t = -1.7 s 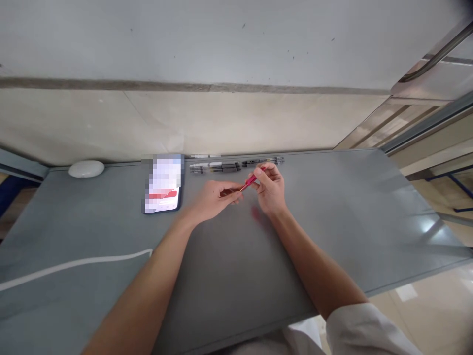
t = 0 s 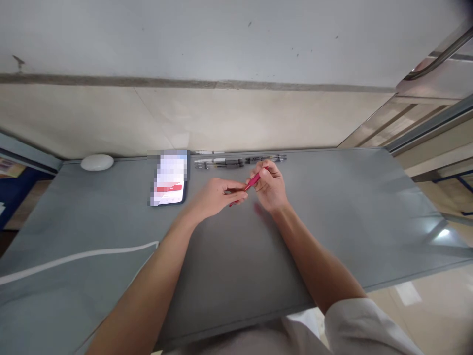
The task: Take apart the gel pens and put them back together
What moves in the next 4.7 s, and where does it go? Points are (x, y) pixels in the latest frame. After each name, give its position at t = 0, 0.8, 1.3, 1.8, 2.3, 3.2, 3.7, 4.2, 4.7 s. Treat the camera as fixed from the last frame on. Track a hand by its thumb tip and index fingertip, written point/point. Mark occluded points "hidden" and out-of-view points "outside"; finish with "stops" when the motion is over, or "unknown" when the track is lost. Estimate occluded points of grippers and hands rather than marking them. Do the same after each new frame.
red gel pen: (245, 188) (228, 171) (239, 172) (264, 180) (265, 177) (260, 177) stops
left hand: (247, 194)/(242, 204) (235, 173)/(233, 171) (229, 183)/(230, 181) (233, 191)/(232, 179) (237, 198)/(231, 178) unknown
right hand: (260, 171)/(263, 170) (248, 189)/(244, 184) (272, 169)/(267, 169) (289, 167)/(283, 169) (294, 169)/(285, 179) (287, 169)/(281, 179) (290, 169)/(281, 178) (285, 170)/(280, 180) (284, 169)/(278, 180)

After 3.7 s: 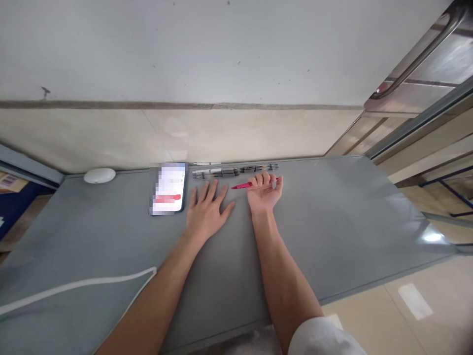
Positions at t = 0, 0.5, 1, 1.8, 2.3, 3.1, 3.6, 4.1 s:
red gel pen: (254, 183) (253, 184) (252, 184) (249, 188) (244, 188) (254, 183) (257, 172) (259, 173)
right hand: (280, 176)/(273, 185) (276, 177)/(272, 186) (275, 177)/(270, 186) (278, 176)/(266, 185) (272, 172)/(263, 173) (255, 185)/(246, 184) (261, 174)/(251, 172) (259, 176)/(250, 176)

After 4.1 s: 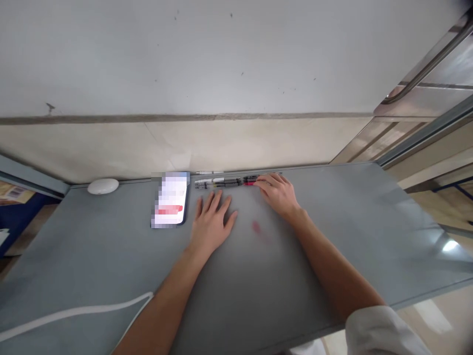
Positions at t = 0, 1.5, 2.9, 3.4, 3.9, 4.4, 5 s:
clear gel pen barrel: (211, 185) (213, 189) (237, 228) (234, 220) (234, 224) (236, 230) (236, 234)
black pen grip section: (234, 184) (234, 187) (250, 203) (246, 200) (245, 202) (244, 207) (245, 209)
left hand: (235, 214)/(231, 198) (224, 194)/(226, 189) (243, 215)/(247, 214) (242, 214)/(244, 212) (242, 218)/(241, 218) (242, 223)/(243, 223) (242, 227)/(244, 227)
right hand: (264, 186)/(254, 186) (247, 213)/(241, 205) (256, 199)/(254, 194) (251, 189)/(256, 187) (247, 195)/(253, 192) (246, 198)/(253, 195) (247, 200)/(251, 197)

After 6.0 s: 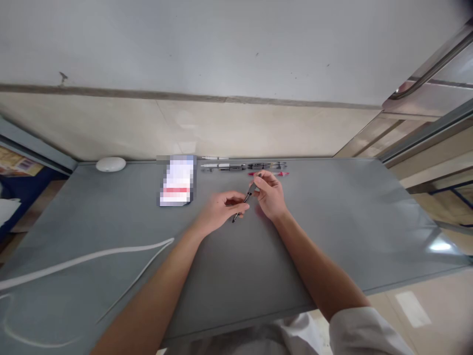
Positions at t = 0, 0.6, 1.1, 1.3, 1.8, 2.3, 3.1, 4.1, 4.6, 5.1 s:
black pen grip section: (251, 188) (252, 188) (252, 187) (252, 188) (252, 187) (251, 188) (253, 187) (253, 188) (251, 187) (253, 176)
right hand: (256, 179)/(260, 178) (256, 179)/(259, 177) (258, 179)/(260, 176) (256, 180)/(259, 177) (257, 179)/(260, 176) (256, 181)/(258, 176) (257, 180)/(261, 176) (255, 183)/(260, 176) (255, 182)/(256, 176) (257, 171)/(258, 164)

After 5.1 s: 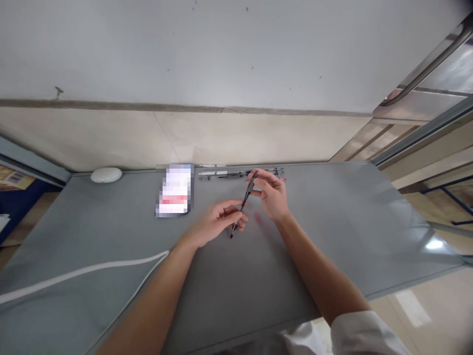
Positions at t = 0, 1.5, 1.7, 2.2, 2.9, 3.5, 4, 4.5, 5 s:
clear gel pen barrel: (237, 220) (226, 208) (226, 208) (236, 207) (243, 216) (237, 218) (229, 205) (227, 204) (231, 206)
black pen grip section: (251, 184) (234, 179) stops
black ink refill: hidden hidden hidden (241, 193) (250, 203) (263, 193) (257, 202) stops
left hand: (243, 213)/(246, 205) (228, 203)/(231, 196) (229, 203)/(232, 196) (242, 203)/(244, 197) (251, 211)/(250, 209) (242, 208)/(244, 202) (228, 200)/(227, 191) (228, 199)/(225, 189) (234, 203)/(230, 192)
right hand: (256, 180)/(256, 172) (239, 179)/(229, 181) (241, 177)/(230, 179) (254, 183)/(254, 176) (258, 192)/(261, 186) (275, 178)/(276, 176) (263, 190)/(262, 187) stops

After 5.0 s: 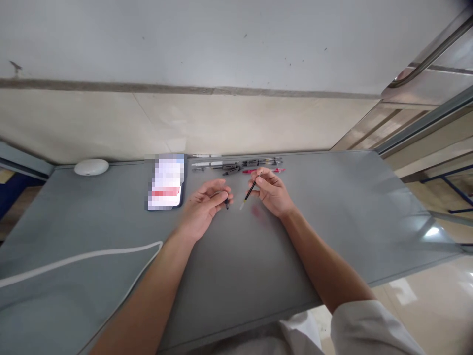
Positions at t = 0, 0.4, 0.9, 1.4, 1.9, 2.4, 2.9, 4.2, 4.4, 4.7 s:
black ink refill: (250, 191) (248, 192) (248, 192) (251, 193) (251, 193) (252, 189) (250, 188) (251, 172) (243, 180) (236, 187)
left hand: (228, 195)/(224, 184) (229, 196)/(224, 186) (229, 195)/(224, 184) (219, 189)/(215, 182) (220, 189)/(216, 182) (219, 189)/(216, 179) (221, 189)/(218, 178) (235, 199)/(238, 188) (235, 199)/(239, 190) (233, 198)/(235, 192)
right hand: (258, 180)/(258, 178) (254, 181)/(255, 179) (254, 182)/(256, 179) (256, 181)/(259, 178) (256, 181)/(258, 178) (257, 178)/(258, 175) (255, 177)/(255, 173) (266, 157)/(267, 156) (254, 167)/(258, 166) (244, 176)/(248, 174)

